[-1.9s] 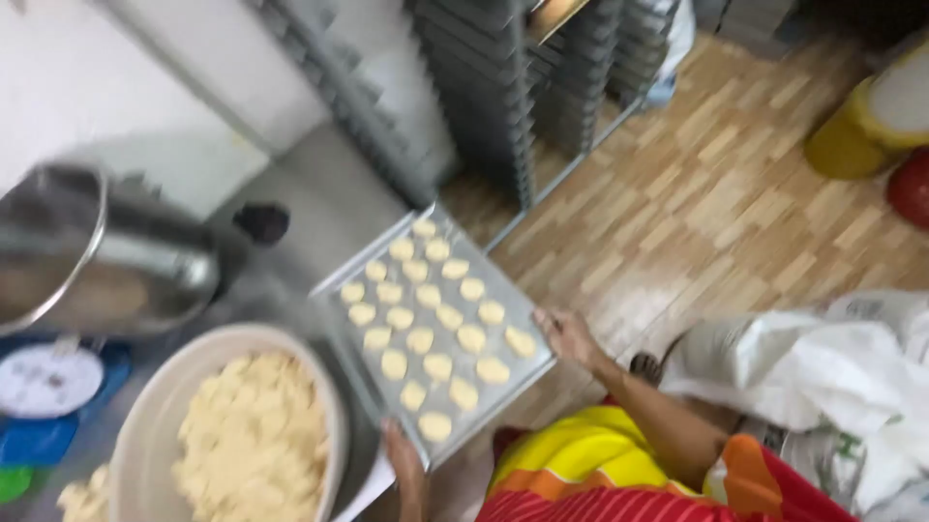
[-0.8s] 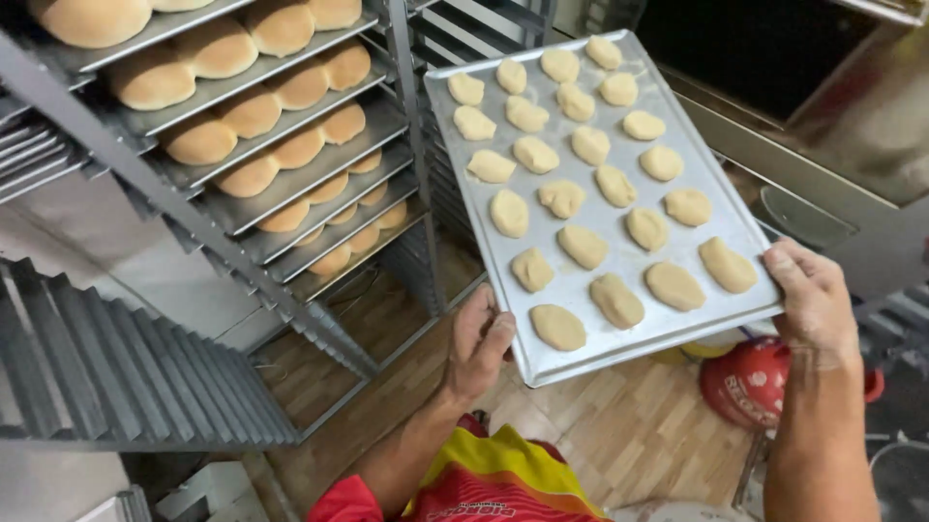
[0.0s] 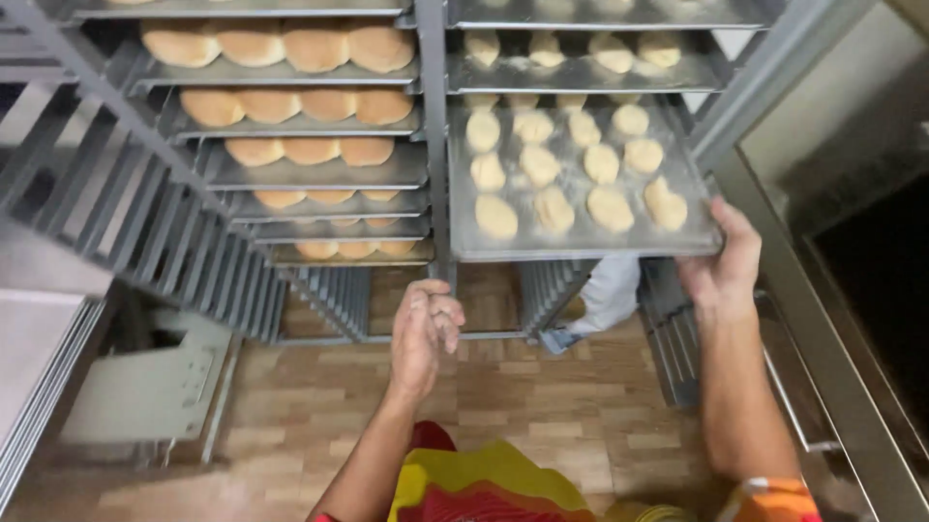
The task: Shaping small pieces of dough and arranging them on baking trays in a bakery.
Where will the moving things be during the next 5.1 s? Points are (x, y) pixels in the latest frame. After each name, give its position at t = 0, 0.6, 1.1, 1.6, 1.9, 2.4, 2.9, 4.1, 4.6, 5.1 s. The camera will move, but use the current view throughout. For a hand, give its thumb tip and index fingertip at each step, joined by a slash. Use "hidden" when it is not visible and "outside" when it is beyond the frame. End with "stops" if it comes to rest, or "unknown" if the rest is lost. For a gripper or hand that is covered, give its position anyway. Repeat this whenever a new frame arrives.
metal baking tray filled with dough pieces: (578, 152) (564, 95) hidden hidden hidden hidden hidden hidden hidden hidden
left hand: (415, 294)/(444, 293) (236, 499)/(271, 478) outside outside outside outside outside outside outside outside
right hand: (712, 203)/(697, 190) (623, 118)/(624, 110) (461, 314)/(466, 321) (241, 407)/(232, 409) outside outside outside outside outside outside

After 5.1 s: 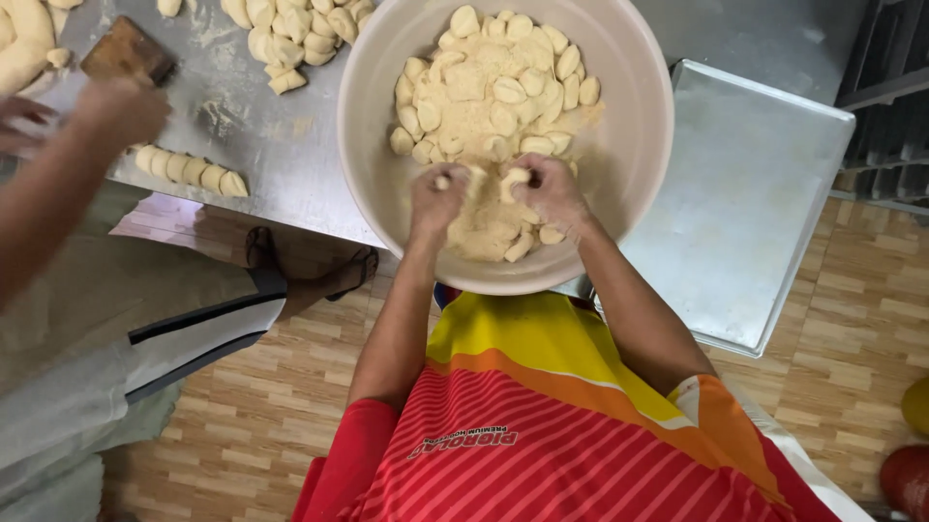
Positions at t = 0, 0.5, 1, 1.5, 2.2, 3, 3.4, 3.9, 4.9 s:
small dough piece: hidden hidden hidden hidden hidden hidden hidden (722, 134) (690, 128)
left hand: (467, 175)/(467, 170) (477, 228)/(474, 200) (503, 144)/(489, 128) (533, 147)/(534, 134) (709, 104)/(687, 103) (805, 115)/(800, 97) (803, 126)/(805, 96) (729, 124)/(718, 120) (697, 173)/(694, 160)
right hand: (509, 189)/(508, 169) (501, 188)/(498, 181) (538, 153)/(549, 132) (597, 139)/(596, 147) (763, 116)/(757, 112) (822, 124)/(831, 99) (826, 125)/(843, 102) (838, 130)/(860, 104) (721, 133)/(719, 119)

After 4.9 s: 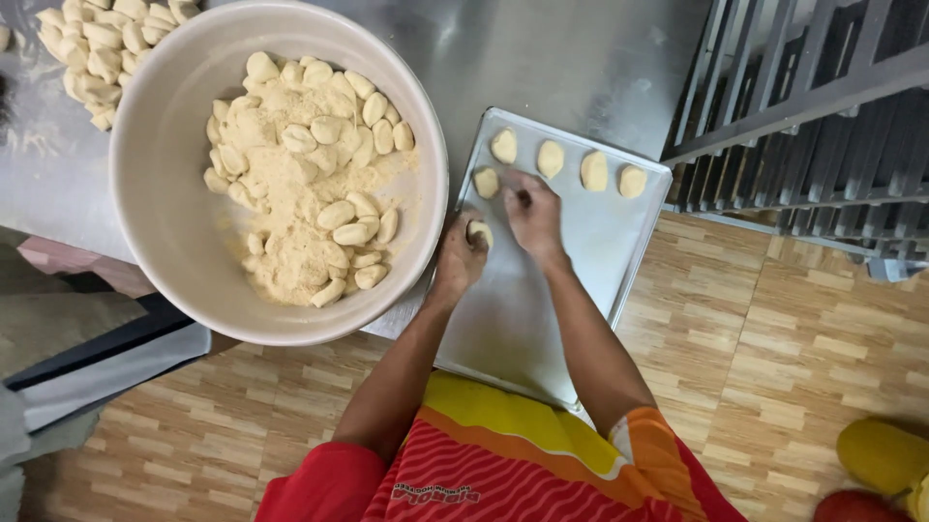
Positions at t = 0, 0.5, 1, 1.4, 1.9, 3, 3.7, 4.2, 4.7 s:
small dough piece: (479, 232) (529, 193) stops
small dough piece: hidden hidden hidden hidden hidden hidden (406, 235) (582, 208) (579, 204)
small dough piece: hidden hidden hidden hidden hidden hidden (540, 210) (623, 212) (618, 207)
left hand: (482, 230)/(483, 216) (480, 246)/(486, 230) (279, 233)/(254, 223) (275, 221)/(280, 212) (275, 241)/(273, 221) (268, 264)/(267, 243) (422, 246)/(413, 212) (595, 210)/(581, 184) (581, 218)/(572, 200)
right hand: (503, 190)/(502, 176) (537, 193)/(539, 182) (405, 194)/(405, 170) (295, 179)/(316, 194) (286, 220)/(331, 221) (343, 253)/(353, 246) (516, 225)/(527, 217) (624, 226)/(637, 226) (632, 218)/(634, 206)

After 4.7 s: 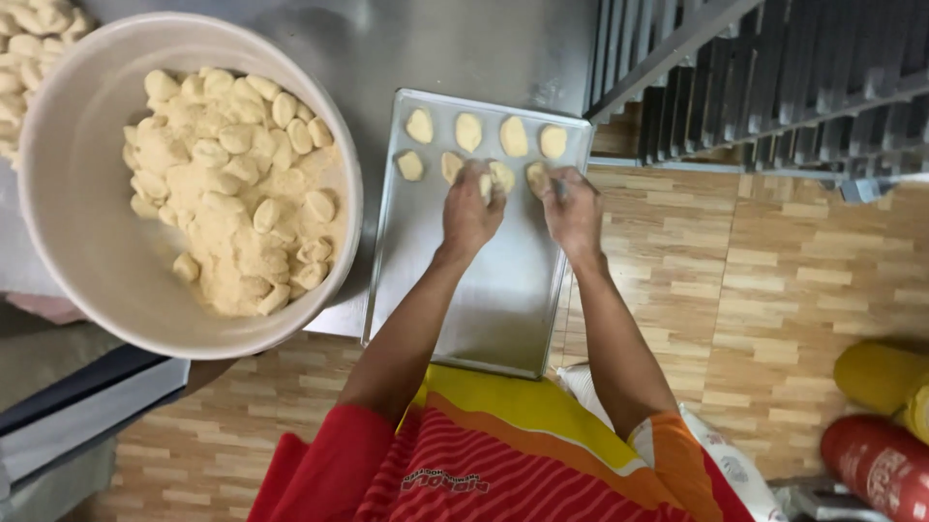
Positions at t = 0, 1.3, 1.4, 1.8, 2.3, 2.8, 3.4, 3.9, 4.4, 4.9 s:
small dough piece: (485, 187) (403, 212) stops
small dough piece: hidden hidden hidden hidden hidden (187, 243) (492, 224) stops
small dough piece: hidden hidden hidden hidden (292, 248) (300, 220) (527, 225) stops
small dough piece: hidden hidden hidden hidden hidden hidden hidden (470, 233) (403, 247) (388, 258)
small dough piece: hidden hidden hidden hidden hidden hidden hidden (539, 240) (430, 258) (416, 265)
left hand: (497, 193)/(485, 177) (402, 242)/(398, 235) (347, 241)/(350, 229) (254, 248)/(252, 232) (245, 271)/(249, 250) (207, 250)/(190, 219) (489, 229)/(493, 207) (476, 244)/(472, 220) (408, 248)/(391, 223) (291, 286)/(284, 263)
right hand: (544, 185)/(544, 174) (421, 212)/(419, 191) (373, 210)/(365, 192) (271, 222)/(291, 220) (286, 264)/(294, 243) (299, 224)/(303, 215) (551, 226)/(550, 214) (515, 233)/(518, 218) (435, 255)/(440, 248) (318, 240)/(321, 224)

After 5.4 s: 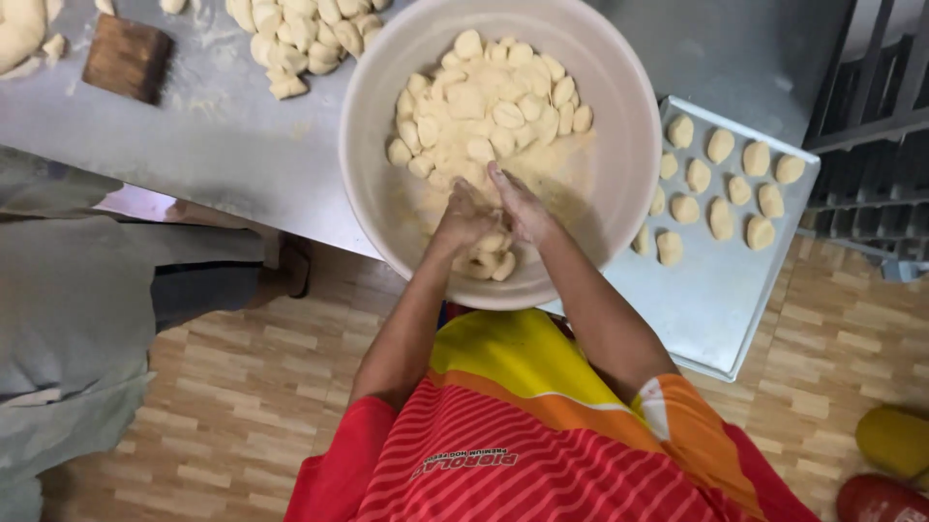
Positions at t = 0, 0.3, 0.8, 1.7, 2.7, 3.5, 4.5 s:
small dough piece: hidden hidden hidden (426, 161) (711, 260) stops
small dough piece: hidden hidden hidden hidden (763, 268) (745, 262) (751, 266)
small dough piece: hidden hidden hidden hidden (705, 251) hidden (639, 265)
left hand: (493, 216)/(458, 187) (436, 150)/(398, 138) (474, 160)/(456, 158) (446, 158)/(435, 172) (709, 262)/(725, 232) (724, 270)/(719, 253) (647, 277)/(639, 247)
right hand: (492, 160)/(504, 172) (533, 141)/(536, 153) (504, 139)/(511, 142) (489, 201)/(501, 192) (769, 270)/(778, 254) (753, 270)/(762, 258) (674, 283)/(685, 273)

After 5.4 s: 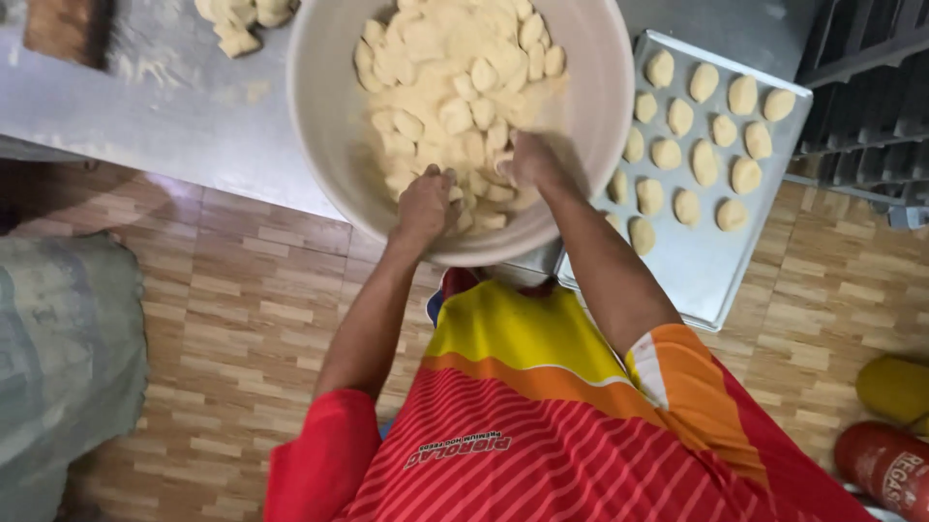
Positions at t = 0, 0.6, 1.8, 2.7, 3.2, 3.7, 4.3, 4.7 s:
small dough piece: hidden hidden (605, 208) (698, 256) stops
small dough piece: hidden hidden (703, 207) (704, 251) stops
small dough piece: hidden hidden hidden hidden hidden (638, 259) (598, 255) (614, 265)
small dough piece: hidden hidden hidden (725, 273) (778, 292) (733, 262) (636, 273) hidden
left hand: (456, 207)/(452, 181) (401, 123)/(399, 112) (609, 215)/(605, 198) (716, 265)/(710, 248) (736, 256)/(730, 253) (650, 259)/(640, 244) (604, 259)/(593, 247) (663, 286)/(662, 259)
right hand: (503, 165)/(510, 142) (504, 126)/(499, 112) (720, 207)/(723, 190) (721, 277)/(734, 251) (780, 299)/(789, 292) (728, 273)/(739, 270) (639, 280)/(647, 277) (694, 295)/(690, 281)

